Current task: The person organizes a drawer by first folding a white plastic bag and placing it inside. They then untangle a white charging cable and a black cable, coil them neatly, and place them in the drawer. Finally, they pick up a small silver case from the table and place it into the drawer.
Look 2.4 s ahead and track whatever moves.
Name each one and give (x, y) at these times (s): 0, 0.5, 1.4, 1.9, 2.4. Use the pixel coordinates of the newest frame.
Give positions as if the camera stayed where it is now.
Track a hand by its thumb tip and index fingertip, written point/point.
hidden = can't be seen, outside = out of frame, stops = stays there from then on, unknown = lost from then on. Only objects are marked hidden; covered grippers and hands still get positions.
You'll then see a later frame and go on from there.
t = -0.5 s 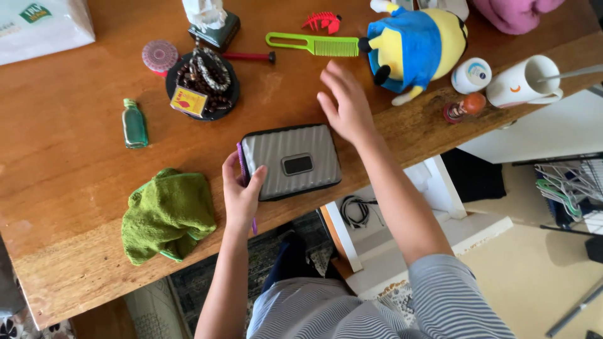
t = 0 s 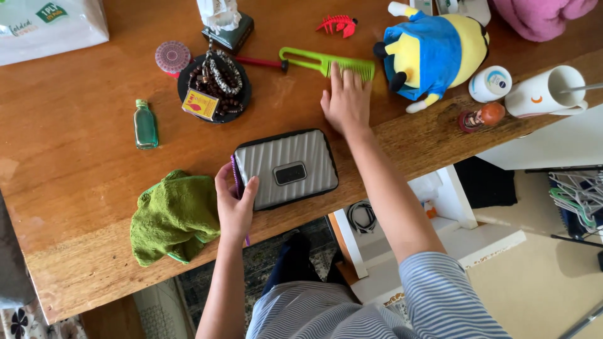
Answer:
silver ribbed case: (285, 169) (304, 175) (351, 253) (356, 255) (375, 240)
green comb: (330, 64) (367, 131) (378, 245) (340, 202) (347, 203)
purple comb: (237, 182) (254, 187) (306, 240) (315, 242) (337, 226)
left hand: (255, 181)/(233, 166) (267, 183)/(249, 170) (318, 249)/(304, 223) (324, 250)/(311, 231) (349, 234)/(335, 217)
right hand: (324, 95)/(335, 64) (379, 157)/(385, 143) (363, 229)/(359, 225) (349, 218)/(354, 215) (394, 236)/(383, 213)

